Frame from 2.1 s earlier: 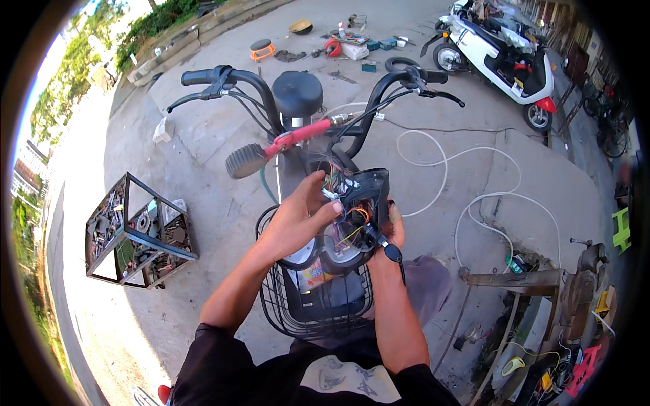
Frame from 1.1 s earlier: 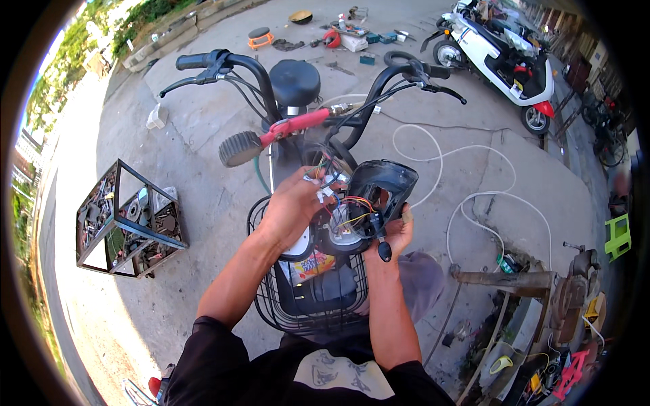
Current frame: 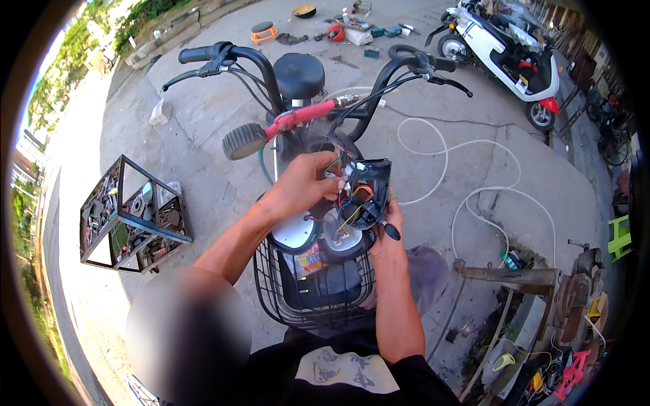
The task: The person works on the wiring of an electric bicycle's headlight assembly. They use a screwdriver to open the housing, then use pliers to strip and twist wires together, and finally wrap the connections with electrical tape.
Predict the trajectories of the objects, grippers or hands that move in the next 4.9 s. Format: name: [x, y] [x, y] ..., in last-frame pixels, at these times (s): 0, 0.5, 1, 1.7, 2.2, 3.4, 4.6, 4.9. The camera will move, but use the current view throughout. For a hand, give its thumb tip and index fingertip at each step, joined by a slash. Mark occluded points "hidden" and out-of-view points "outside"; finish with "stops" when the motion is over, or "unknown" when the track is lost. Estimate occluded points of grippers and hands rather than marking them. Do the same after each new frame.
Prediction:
black headlight housing with wiring: [363, 195] [365, 197] [358, 195] [359, 190] [356, 190] [347, 190] [352, 187] [356, 187]
left hand: [344, 184]/[345, 176] [317, 219]/[310, 164] [325, 190]/[353, 152] [330, 186]/[357, 164] [328, 186]/[355, 167] [333, 176]/[340, 162] [331, 179]/[344, 172] [327, 192]/[344, 181]
right hand: [390, 187]/[367, 182] [390, 190]/[371, 185] [388, 199]/[370, 187] [379, 188]/[359, 181] [379, 180]/[351, 184] [369, 180]/[349, 187] [380, 175]/[349, 176] [378, 174]/[352, 174]

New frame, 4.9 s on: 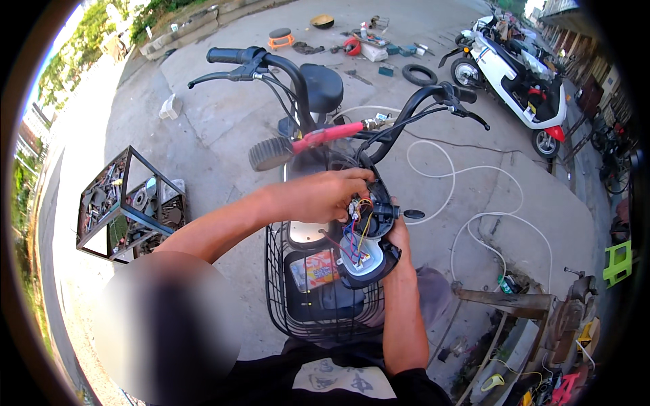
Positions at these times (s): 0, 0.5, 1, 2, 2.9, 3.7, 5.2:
left hand: [346, 212]/[363, 202] [349, 206]/[360, 197] [358, 201]/[358, 194] [350, 203]/[351, 193] [358, 202]/[361, 194] [349, 206]/[355, 197] [351, 259]/[356, 253]
right hand: [393, 197]/[368, 195] [395, 200]/[369, 195] [371, 228]/[367, 208] [368, 223]/[369, 206] [371, 219]/[369, 204] [373, 220]/[380, 191] [419, 217]/[407, 203]

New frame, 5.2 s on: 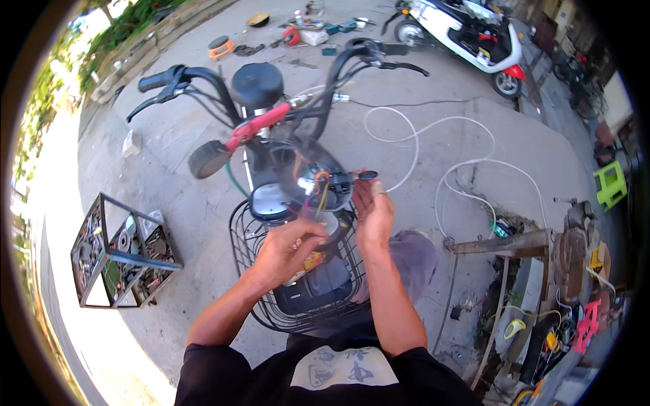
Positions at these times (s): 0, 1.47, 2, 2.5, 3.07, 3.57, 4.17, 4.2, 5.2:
black headlight housing with wiring: [323, 183] [299, 179] [305, 203] [346, 193] [336, 192] [320, 191] [324, 182] stops
thin red wire piece: hidden [426, 298] [426, 298] [414, 300] [404, 313] [433, 305] [414, 257] [412, 259] [410, 283]
left hand: [314, 241]/[317, 234] [285, 224]/[283, 196] [291, 247]/[283, 215] [311, 236]/[301, 207] [288, 248]/[279, 223] [302, 246]/[308, 233] [407, 278]/[411, 274] [405, 276]/[408, 275] [401, 262]/[410, 261]
right hand: [374, 181]/[360, 171] [404, 323]/[403, 323] [395, 308]/[395, 307] [409, 289]/[412, 289] [415, 308]/[419, 305] [451, 304]/[452, 297] [410, 303]/[414, 291] stops

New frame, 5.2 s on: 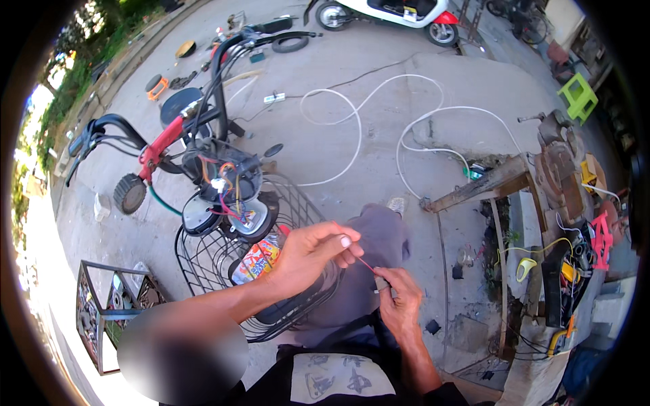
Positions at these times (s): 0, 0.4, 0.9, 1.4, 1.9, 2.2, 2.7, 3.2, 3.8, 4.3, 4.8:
thin red wire piece: [361, 260] [379, 278] [404, 280] [394, 283] [407, 290] [406, 289] [407, 287] [404, 282] [390, 277] [366, 270] [354, 263]
orange-handled wire strippers: [573, 326] [573, 326] [573, 326] [573, 326] [571, 319] [568, 321] [585, 341] [428, 315] [374, 276] [388, 270] [365, 273]
left hand: [343, 239]/[355, 236] [325, 246]/[328, 244] [330, 256]/[335, 261] [327, 255]/[327, 256] [333, 261]/[337, 261] [324, 254]/[322, 253] [322, 255]/[320, 251] [327, 254]/[325, 251] [332, 250]/[329, 249] [340, 250]/[341, 249] [343, 249]/[345, 251]
right hand: [380, 281]/[376, 271] [377, 286]/[379, 274] [435, 281]/[444, 265] [517, 320]/[534, 311] [570, 320]/[575, 316] [575, 307]/[574, 312] [589, 347]/[584, 333] [424, 327]/[433, 319] [376, 291]/[392, 273] [381, 288]/[401, 261] [368, 291]/[383, 258]

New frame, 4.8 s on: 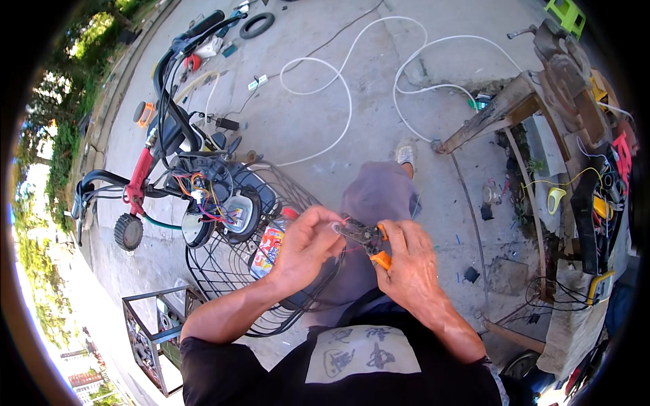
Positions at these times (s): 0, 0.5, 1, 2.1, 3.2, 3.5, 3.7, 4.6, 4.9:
thin red wire piece: [343, 239] [340, 234] [342, 234] [354, 256] [339, 237] [349, 226] [355, 223] [361, 227] [364, 213]
orange-handled wire strippers: [372, 241] [369, 240] [370, 240] [414, 229] [378, 227] [384, 229] [378, 235] [407, 225] [405, 224]
left hand: [337, 222]/[341, 223] [338, 223]/[340, 223] [336, 221]/[341, 223] [340, 235]/[339, 237] [332, 220]/[335, 218] [341, 217]/[344, 213] [340, 218]/[344, 212] [333, 207]/[336, 200] [338, 219]/[338, 206]
right hand: [379, 260]/[385, 223] [378, 260]/[381, 227] [379, 260]/[381, 227] [406, 227]/[415, 217] [363, 245]/[364, 229] [370, 253]/[369, 239] [368, 257]/[366, 245] [385, 245]/[389, 232] [382, 245]/[386, 230]

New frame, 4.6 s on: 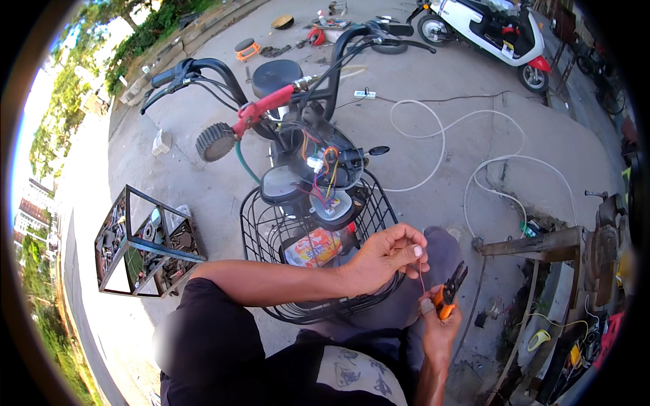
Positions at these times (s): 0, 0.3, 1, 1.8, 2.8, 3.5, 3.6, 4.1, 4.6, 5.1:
thin red wire piece: [421, 276] [425, 266] [419, 296] [416, 284] [420, 281] [415, 296] [421, 294] [414, 285] [410, 289] [410, 281]
orange-handled wire strippers: [448, 293] [449, 292] [436, 298] [404, 322] [433, 307] [444, 288] [455, 292] [442, 300] [450, 293] [455, 292]
left hand: [419, 250]/[422, 246] [414, 260]/[418, 251] [410, 304]/[416, 295] [404, 284]/[404, 277] [408, 279]/[408, 276] [400, 308]/[406, 304] [400, 305]/[405, 301] [391, 299]/[396, 298] [379, 295]/[384, 291] [381, 294]/[386, 291]
right hand: [423, 300]/[433, 292] [423, 298]/[433, 289] [417, 303]/[426, 291] [397, 331]/[388, 314] [417, 313]/[412, 305] [421, 296]/[434, 278] [432, 294]/[450, 281] [421, 301]/[431, 287] [434, 300]/[445, 290] [434, 294]/[443, 286]

